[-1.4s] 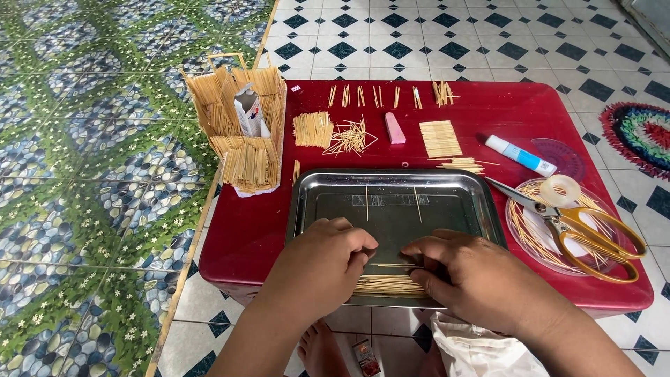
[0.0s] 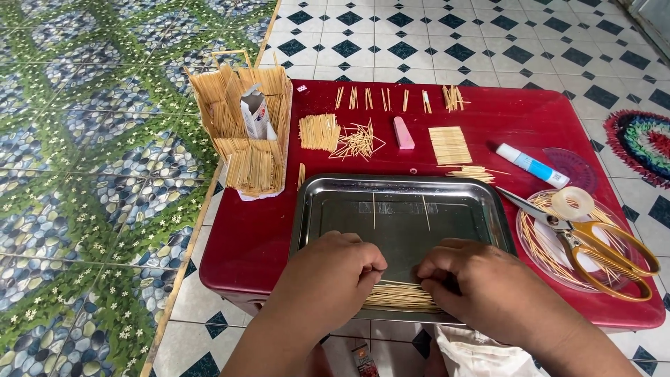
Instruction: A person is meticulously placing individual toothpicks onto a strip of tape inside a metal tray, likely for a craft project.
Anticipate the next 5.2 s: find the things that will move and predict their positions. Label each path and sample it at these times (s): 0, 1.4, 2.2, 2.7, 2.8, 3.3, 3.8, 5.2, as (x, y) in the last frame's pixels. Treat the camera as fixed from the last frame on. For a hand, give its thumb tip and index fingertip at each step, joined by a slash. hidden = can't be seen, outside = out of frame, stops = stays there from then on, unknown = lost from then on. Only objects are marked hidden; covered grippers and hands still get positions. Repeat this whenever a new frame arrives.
metal tray: (401, 243) (401, 243) (415, 263) (420, 266) stops
single toothpick: (399, 283) (403, 254) (460, 252) (441, 225) (429, 229) (428, 228) (417, 229) (419, 244)
left hand: (372, 276)/(376, 278) (372, 266)/(373, 263) (296, 251)/(308, 218) (338, 227)/(340, 204) (379, 232)/(380, 208) (407, 244)/(413, 242) (414, 251)/(417, 259) (408, 265)/(410, 263)
right hand: (434, 290)/(428, 287) (426, 258)/(414, 255) (485, 233)/(472, 244) (467, 221)/(458, 216) (458, 227)/(448, 220) (449, 220)/(439, 222) (436, 239)/(419, 221) (433, 254)/(424, 231)

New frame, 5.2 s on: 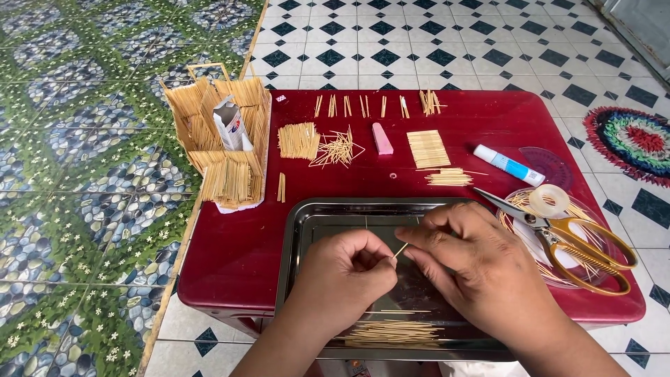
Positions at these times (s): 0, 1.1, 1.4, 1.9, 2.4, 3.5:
single toothpick: (400, 250) (382, 234) (377, 230) (374, 232) (395, 239) (400, 244)
left hand: (390, 272)/(393, 270) (391, 257)/(392, 257) (383, 245)/(383, 242) (382, 244)/(386, 243) (394, 253)/(397, 253) (405, 267)/(404, 267)
right hand: (413, 260)/(403, 238) (419, 276)/(387, 229) (415, 281)/(398, 265) (416, 280)/(394, 254) (411, 275)/(397, 219) (403, 295)/(396, 229)

